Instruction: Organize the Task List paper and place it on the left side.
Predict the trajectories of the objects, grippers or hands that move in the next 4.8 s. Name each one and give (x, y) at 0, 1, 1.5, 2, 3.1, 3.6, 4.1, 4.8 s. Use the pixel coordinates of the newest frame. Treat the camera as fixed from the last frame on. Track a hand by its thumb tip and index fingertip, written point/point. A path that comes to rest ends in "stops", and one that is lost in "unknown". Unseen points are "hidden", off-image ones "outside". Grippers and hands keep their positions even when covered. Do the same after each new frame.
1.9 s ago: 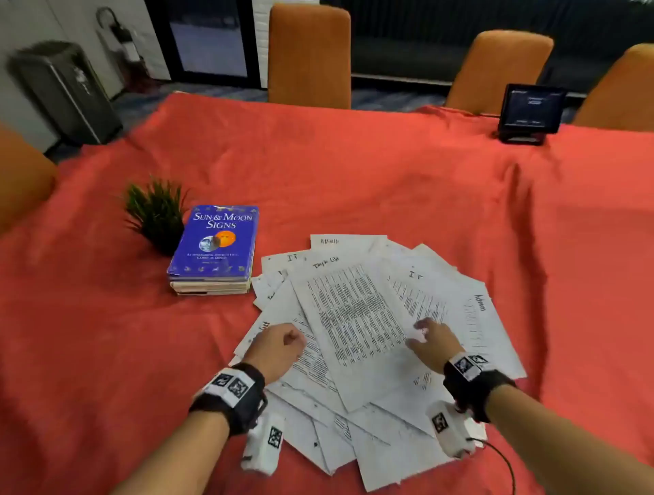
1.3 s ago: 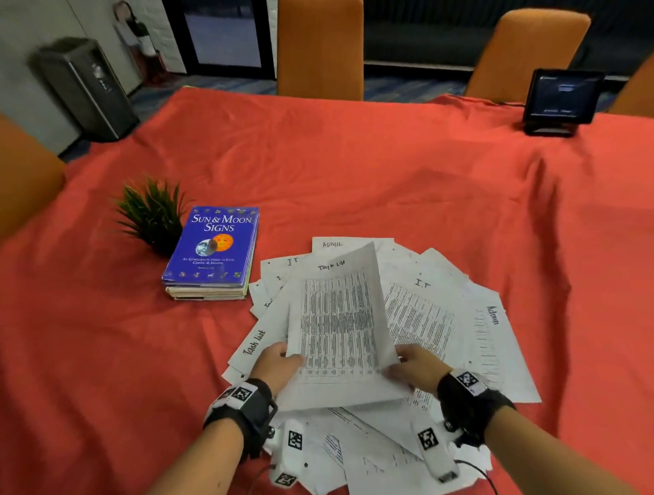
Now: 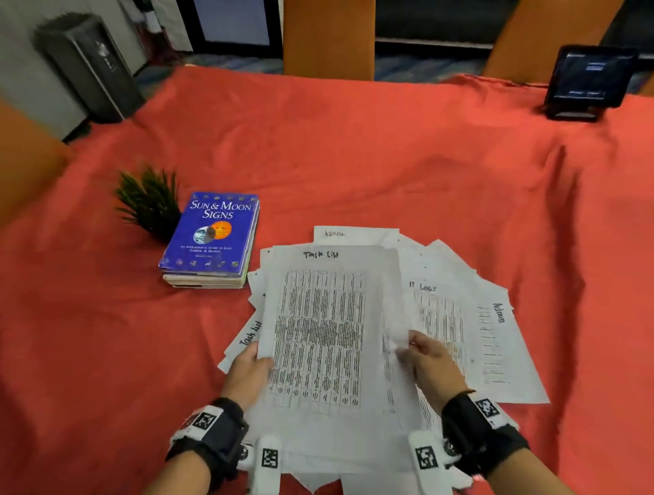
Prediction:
Task List papers: (327, 352) hidden hidden hidden (332, 346) (322, 277) (312, 242) (309, 273)
Task List papers: hidden (314, 349) (314, 349) hidden (372, 389) stops

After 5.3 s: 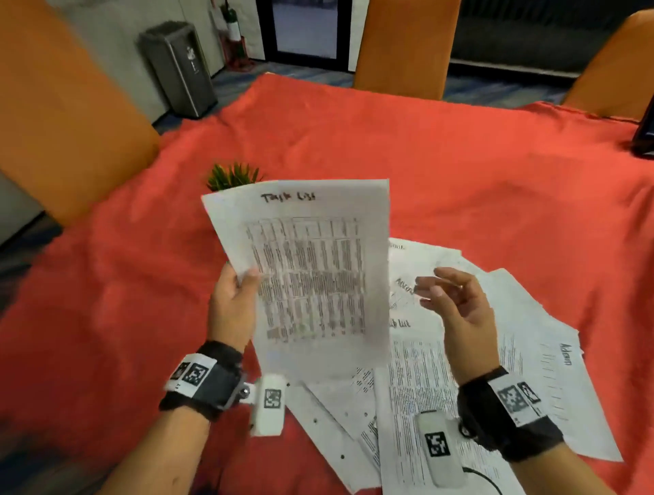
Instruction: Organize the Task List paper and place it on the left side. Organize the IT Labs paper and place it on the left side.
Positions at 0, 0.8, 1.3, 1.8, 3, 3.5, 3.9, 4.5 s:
Task List papers: (309, 278) (201, 375) (207, 365) stops
Task List papers: (429, 398) (429, 398) (429, 409) (388, 392) (301, 361) (356, 357) (358, 359) (369, 336)
IT Logs sheet: (504, 351) (504, 351) (504, 351) (504, 351) (473, 384) (472, 378) (469, 387) (471, 379)
left hand: (258, 269)/(261, 259) (167, 333)/(159, 325) (355, 368)/(346, 377) (338, 374)/(348, 362) (291, 358)/(295, 356) (317, 310)/(318, 305) (334, 307)/(332, 301) (332, 295)/(333, 289)
right hand: (433, 287)/(436, 276) (425, 370)/(422, 364) (480, 419)/(499, 407) (444, 414)/(426, 394) (497, 402)/(535, 400) (527, 401)/(526, 391) (520, 410)/(521, 400) (521, 399)/(517, 389)

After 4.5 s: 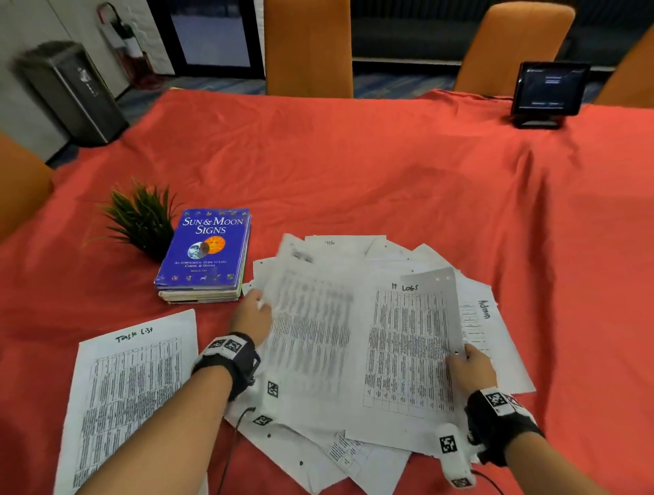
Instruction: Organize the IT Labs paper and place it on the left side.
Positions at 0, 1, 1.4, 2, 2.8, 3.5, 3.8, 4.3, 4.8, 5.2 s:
Task List papers: (310, 337) (329, 344) (268, 289) (332, 324) (321, 301) (341, 289) (349, 287) (279, 341) (122, 425) (130, 426)
IT Logs sheet: (409, 352) (416, 350) (400, 334) hidden hidden hidden hidden hidden hidden hidden
left hand: (267, 304)/(267, 298) (280, 323)/(283, 319) (211, 281)/(211, 262) (265, 302)/(271, 293) (259, 276)/(255, 261) (292, 297)/(294, 276) (302, 303)/(303, 281) (225, 319)/(236, 310) (58, 435)/(74, 423) (62, 433)/(77, 421)
right hand: (453, 359)/(450, 351) (454, 360)/(448, 357) (448, 329)/(440, 325) (389, 300)/(375, 295) (383, 285)/(383, 252) (397, 292)/(391, 283) (399, 301)/(392, 289) (364, 297)/(368, 279) (369, 369)/(372, 354) (378, 375)/(377, 363)

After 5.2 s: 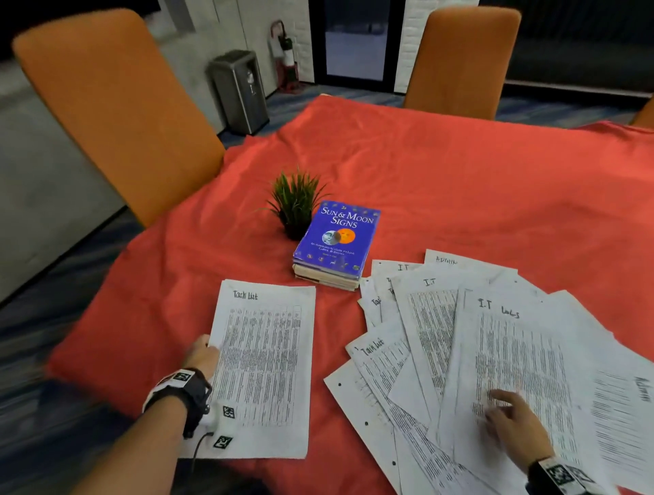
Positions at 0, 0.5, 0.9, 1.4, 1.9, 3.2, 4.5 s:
I.T Labs papers: (516, 378) (516, 378) (516, 378) (520, 389) (496, 378) (456, 361) (421, 385)
left hand: (209, 352)/(218, 347) (223, 353)/(214, 344) (275, 330)/(273, 322) (435, 394)/(430, 383) (440, 389)/(435, 392) (412, 348)/(399, 340) (366, 355)/(369, 350)
right hand: (488, 412)/(487, 399) (490, 412)/(488, 398) (516, 414)/(519, 402) (569, 451)/(589, 446) (538, 452)/(538, 454) (513, 423)/(503, 408) (498, 428)/(492, 430)

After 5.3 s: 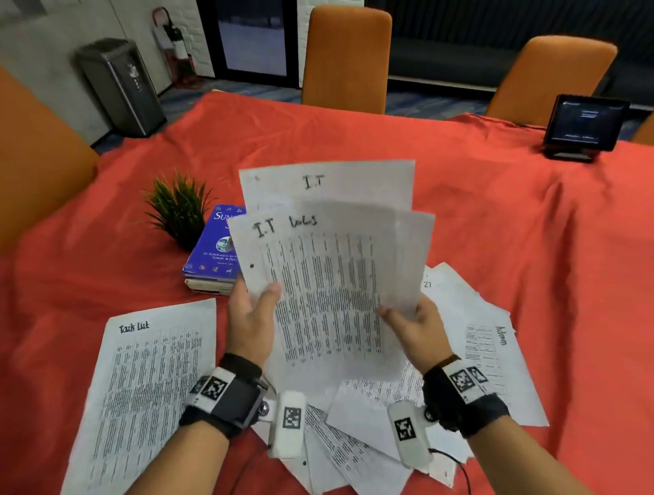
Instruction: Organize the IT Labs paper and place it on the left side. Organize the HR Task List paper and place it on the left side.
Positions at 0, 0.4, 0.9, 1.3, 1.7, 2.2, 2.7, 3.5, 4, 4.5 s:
I.T Labs papers: (327, 296) (334, 312) (334, 308) (220, 336) (140, 392) (149, 394) stops
Task List and HR papers: (383, 403) (383, 403) (383, 403) (383, 403) (383, 403) (383, 403) (368, 367) (350, 381) (369, 412) (358, 432)
Admin sheet: (496, 362) (496, 362) (496, 362) (496, 362) (496, 362) (496, 362) (496, 362) (496, 362) (496, 362) (447, 358)
left hand: (279, 286)/(267, 263) (275, 286)/(276, 266) (277, 309)/(278, 300) (160, 320)/(171, 313) (79, 399)/(88, 396) (94, 388)/(80, 388) (311, 360)/(307, 345) (287, 406)/(299, 393) (302, 368)/(307, 371) (304, 365)/(301, 371)
right hand: (378, 309)/(379, 294) (382, 300)/(387, 282) (378, 306)/(370, 293) (378, 327)/(375, 319) (396, 374)/(394, 369) (408, 372)/(414, 368) (421, 387)/(447, 378) (388, 375)/(398, 359) (395, 381)/(388, 374) (501, 406)/(525, 412)

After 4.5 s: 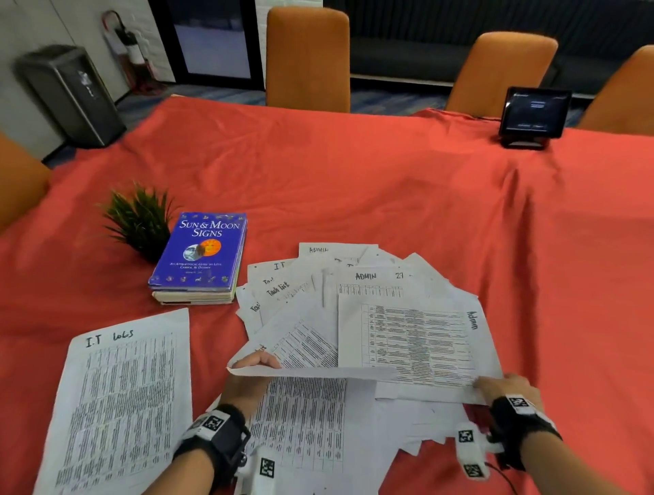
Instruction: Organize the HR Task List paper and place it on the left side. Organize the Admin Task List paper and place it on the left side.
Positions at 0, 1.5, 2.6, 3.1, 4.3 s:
Task List and HR papers: (307, 424) (332, 314) (311, 301) (141, 380) (114, 413)
Task List papers: (301, 345) (301, 345) (301, 345) (301, 345) (315, 395)
left hand: (280, 367)/(279, 373) (280, 290)/(264, 262) (259, 312)/(258, 302) (83, 388)/(93, 384) (249, 366)/(253, 343)
right hand: (474, 386)/(497, 389) (404, 300)/(398, 278) (368, 288)/(356, 286) (350, 324)/(346, 322) (376, 393)/(384, 362)

